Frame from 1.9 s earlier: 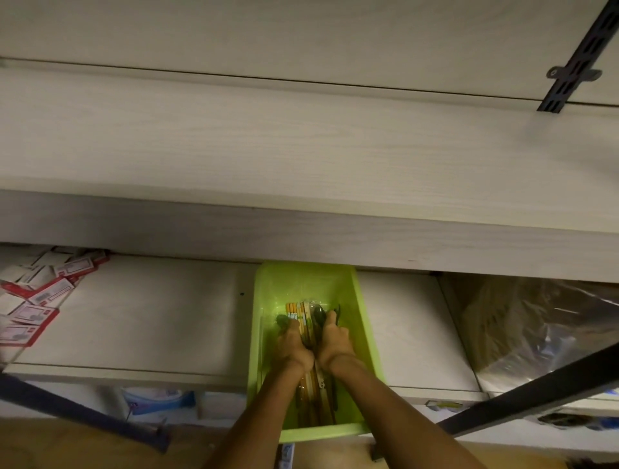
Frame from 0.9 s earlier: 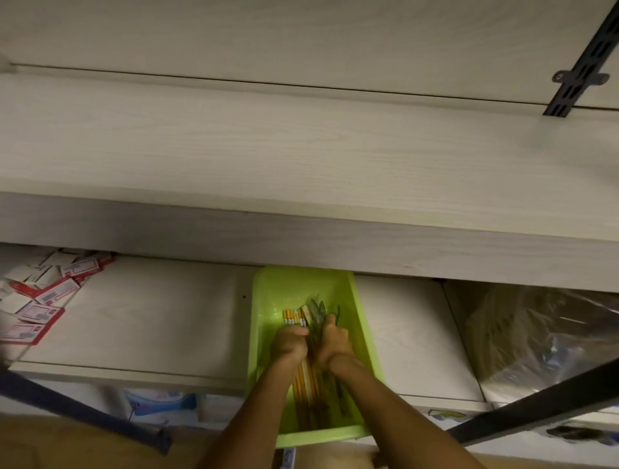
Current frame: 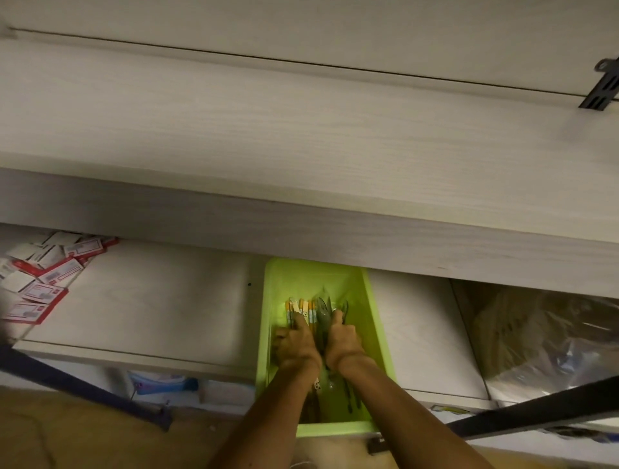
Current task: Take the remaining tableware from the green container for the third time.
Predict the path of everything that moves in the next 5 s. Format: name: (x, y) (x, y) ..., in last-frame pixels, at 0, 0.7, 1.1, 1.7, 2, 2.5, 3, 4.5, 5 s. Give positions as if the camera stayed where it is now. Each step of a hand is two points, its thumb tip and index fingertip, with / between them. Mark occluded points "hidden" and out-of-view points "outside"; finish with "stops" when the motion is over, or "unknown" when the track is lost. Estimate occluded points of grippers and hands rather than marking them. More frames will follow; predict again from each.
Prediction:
bunch of orange wooden chopsticks: (305, 353) (302, 344) (301, 349) (293, 341) (281, 406) outside hidden outside hidden
bunch of plastic-wrapped metal spoons: (335, 346) (332, 344) (335, 338) (342, 322) (389, 359) outside hidden outside outside
left hand: (310, 351)/(292, 311) (307, 355)/(279, 316) (305, 341)/(285, 304) (304, 314)/(308, 261) (331, 333)/(363, 283) outside unknown
right hand: (333, 353)/(337, 315) (327, 343)/(327, 312) (326, 340)/(330, 299) (326, 311)/(339, 269) (364, 349)/(388, 293) outside unknown

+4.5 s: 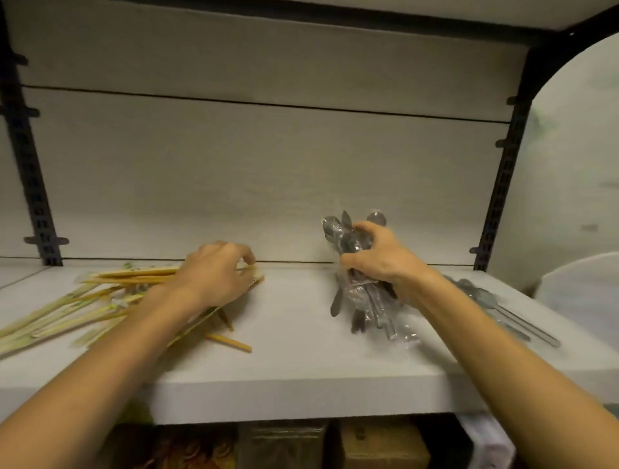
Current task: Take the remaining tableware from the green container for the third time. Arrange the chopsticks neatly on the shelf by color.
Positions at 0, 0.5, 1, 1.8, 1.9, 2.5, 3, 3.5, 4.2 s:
bunch of orange wooden chopsticks: (211, 308) (209, 314) (209, 314) outside (1, 309) outside outside outside outside
bunch of plastic-wrapped metal spoons: (366, 271) (430, 295) (416, 295) stops
left hand: (254, 270)/(255, 258) (318, 284)/(318, 274) (264, 287)/(263, 277) (102, 296)/(121, 268) (107, 301)/(126, 278) (97, 309)/(118, 290) (90, 310)/(103, 289) (90, 302)/(93, 293) (83, 297)/(96, 292)
right hand: (340, 260)/(346, 228) (396, 274)/(410, 240) (363, 260)/(372, 229) (176, 287)/(188, 278) (174, 285)/(183, 281) (153, 261)/(154, 287) (165, 282)/(165, 291) (174, 287)/(180, 282) (184, 290)/(192, 290)

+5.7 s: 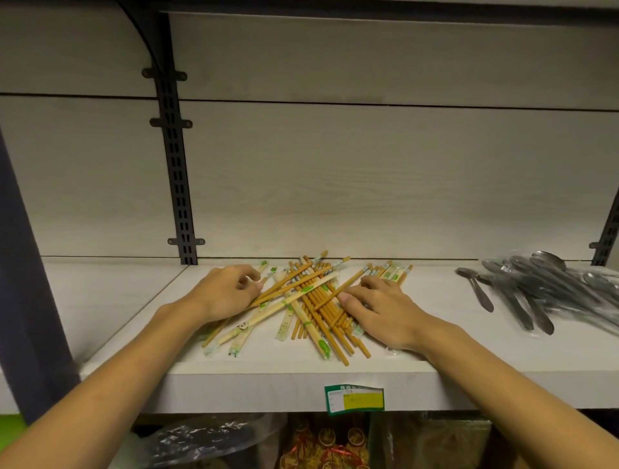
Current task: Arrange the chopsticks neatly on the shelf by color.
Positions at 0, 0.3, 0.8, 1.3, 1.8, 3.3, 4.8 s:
bunch of orange wooden chopsticks: (315, 305) (315, 306) (321, 309) (334, 313) (338, 305) (339, 302) (285, 302)
left hand: (264, 281)/(264, 281) (277, 289)/(281, 288) (307, 294)/(313, 289) (324, 311)/(356, 289) (357, 322)/(354, 296) (328, 301)/(334, 296) (290, 320)/(295, 293)
right hand: (341, 293)/(333, 288) (341, 293)/(332, 268) (332, 304)/(320, 295) (336, 290)/(327, 285) (368, 290)/(365, 270) (374, 320)/(360, 295) (301, 314)/(297, 287)

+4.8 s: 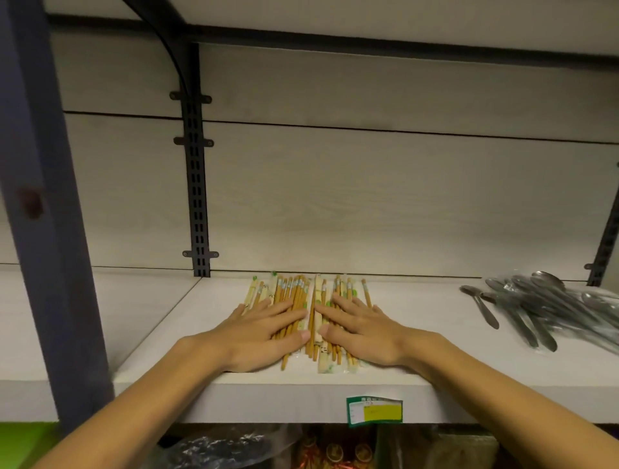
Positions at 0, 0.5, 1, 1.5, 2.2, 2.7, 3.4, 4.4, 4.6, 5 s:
bunch of orange wooden chopsticks: (302, 315) (274, 319) (261, 317) (287, 324) stops
bunch of pale chopsticks in green-printed wrappers: hidden hidden (228, 324) (222, 297) (230, 305) (229, 299) (228, 309) (225, 297) (221, 289) (232, 300)
left hand: (309, 333)/(311, 306) (279, 326)/(279, 302) (224, 313)/(230, 308) (216, 292)/(228, 289) (234, 309)/(233, 306) (238, 308)/(236, 303) (244, 329)/(235, 313) (225, 306)/(237, 295) (221, 300)/(233, 292) (245, 321)/(241, 320)
right hand: (318, 327)/(312, 301) (289, 322)/(289, 297) (288, 322)/(281, 304) (335, 309)/(327, 293) (342, 312)/(345, 317) (343, 322)/(343, 325) (346, 319)/(352, 313) (321, 332)/(331, 320) (325, 333)/(336, 324) (325, 334)/(337, 324)

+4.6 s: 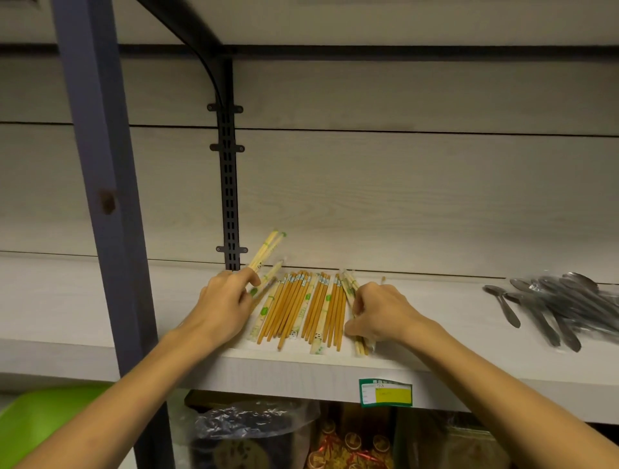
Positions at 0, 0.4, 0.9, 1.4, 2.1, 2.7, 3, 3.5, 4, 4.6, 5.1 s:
bunch of pale chopsticks in green-printed wrappers: (249, 278) (258, 289) (258, 289) (246, 277) (278, 280) (284, 280) (284, 284) (287, 287) (279, 273) (424, 299) (438, 315)
left hand: (249, 289)/(259, 282) (269, 309)/(266, 308) (269, 310)/(265, 299) (258, 290)/(255, 277) (284, 297)/(290, 304) (309, 313)/(298, 313) (309, 318)/(296, 320) (301, 314)/(289, 311) (294, 280)/(287, 292) (401, 287)/(405, 278) (429, 313)/(430, 292)
right hand: (342, 323)/(353, 315) (342, 323)/(354, 315) (353, 316)/(363, 302) (366, 309)/(370, 299) (358, 321)/(368, 304) (331, 304)/(343, 290) (317, 319)/(339, 296) (334, 324)/(343, 305) (345, 288)/(357, 278) (452, 306)/(461, 298) (453, 317)/(449, 293)

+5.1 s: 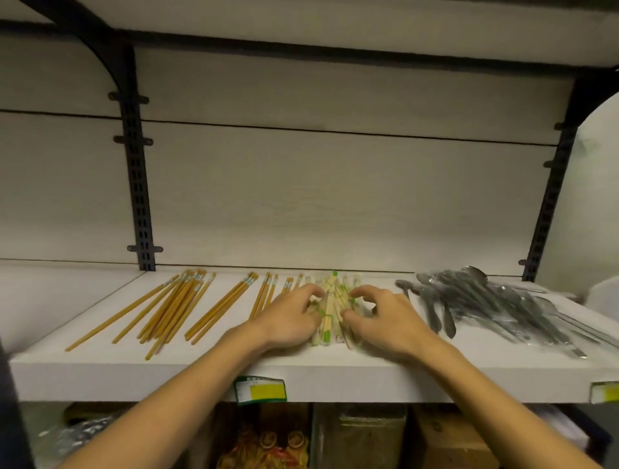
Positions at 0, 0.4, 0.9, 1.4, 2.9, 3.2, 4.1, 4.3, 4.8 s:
bunch of orange wooden chopsticks: (189, 309) (189, 309) (194, 305) (186, 305) (200, 299) stops
bunch of pale chopsticks in green-printed wrappers: (335, 309) (327, 311) (328, 309) (328, 309) (281, 310) (283, 311) (295, 307) stops
left hand: (321, 308)/(328, 288) (284, 303)/(292, 292) (181, 297)/(191, 294) (188, 308)/(199, 297) (252, 331)/(272, 302) (253, 331)/(279, 313) (290, 329)/(304, 308) (290, 331)/(307, 311) (289, 335)/(301, 312)
right hand: (341, 311)/(347, 288) (318, 304)/(323, 282) (209, 319)/(232, 326) (203, 319)/(215, 311) (268, 310)/(273, 305) (290, 309)/(285, 301) (308, 315)/(302, 288) (293, 312)/(285, 296) (294, 315)/(287, 302)

